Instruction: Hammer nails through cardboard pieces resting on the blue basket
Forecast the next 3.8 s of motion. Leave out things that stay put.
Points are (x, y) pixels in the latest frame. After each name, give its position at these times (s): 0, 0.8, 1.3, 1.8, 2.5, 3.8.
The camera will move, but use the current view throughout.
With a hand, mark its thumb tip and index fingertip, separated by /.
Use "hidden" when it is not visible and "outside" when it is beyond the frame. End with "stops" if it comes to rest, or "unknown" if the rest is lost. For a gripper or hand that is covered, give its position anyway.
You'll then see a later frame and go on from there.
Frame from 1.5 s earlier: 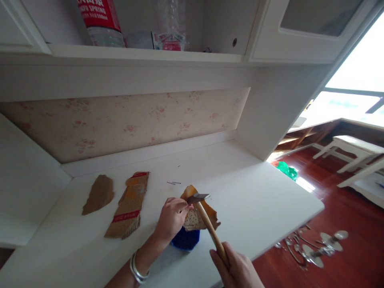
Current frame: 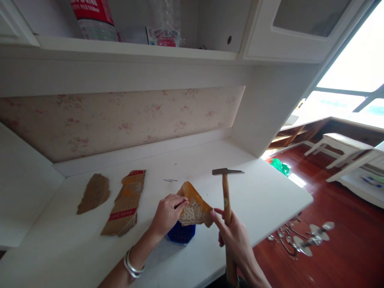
wooden-handled hammer: (227, 205) (214, 200) (203, 201) (213, 211) (214, 212) (210, 208)
perforated cardboard piece with yellow tape: (193, 208) (183, 205) (171, 210) (183, 218) (185, 222) (182, 225)
thin metal nail: (187, 202) (174, 196) (162, 202) (175, 211) (176, 214) (173, 216)
left hand: (187, 201)/(191, 201) (174, 197)/(176, 197) (162, 202)/(165, 202) (175, 212)/(178, 213) (176, 215)/(179, 216) (173, 218)/(175, 220)
right hand: (213, 211)/(216, 211) (201, 206)/(208, 212) (189, 208)/(197, 213) (199, 220)/(207, 225) (202, 221)/(210, 228) (199, 218)/(208, 221)

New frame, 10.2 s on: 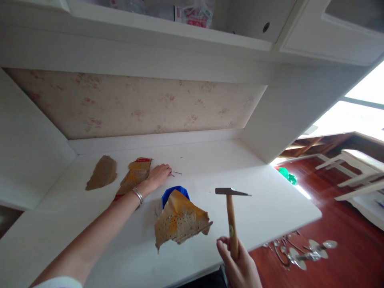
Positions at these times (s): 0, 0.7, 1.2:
wooden-handled hammer: (232, 220) (221, 202) (217, 204)
perforated cardboard piece with yellow tape: (181, 220) (180, 212) (189, 213)
thin metal nail: (172, 174) (156, 187) (194, 201)
left hand: (170, 174)/(171, 176) (158, 190)/(159, 189) (195, 202)/(196, 205)
right hand: (219, 236)/(219, 237) (206, 208)/(213, 214) (204, 206)/(212, 213)

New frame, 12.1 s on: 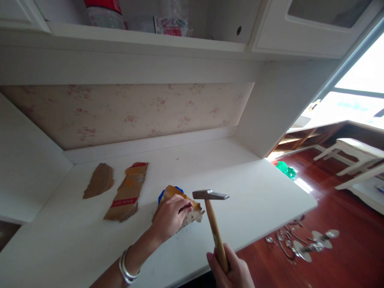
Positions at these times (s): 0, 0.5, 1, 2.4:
wooden-handled hammer: (214, 226) (215, 225) (216, 223) (206, 203)
perforated cardboard piece with yellow tape: (185, 208) (180, 206) (182, 208) (175, 207)
thin metal nail: (191, 206) (191, 206) (189, 204) (185, 201)
left hand: (191, 208)/(192, 209) (191, 209)/(193, 211) (189, 205)/(190, 210) (185, 202)/(187, 207)

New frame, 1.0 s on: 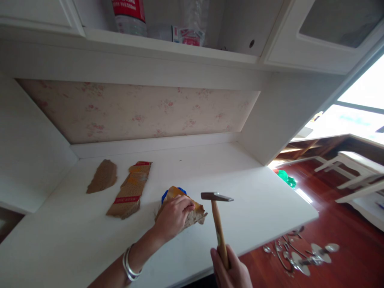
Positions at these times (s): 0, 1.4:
wooden-handled hammer: (218, 226) (209, 206)
right hand: (213, 244)/(213, 258) (198, 206)/(204, 214)

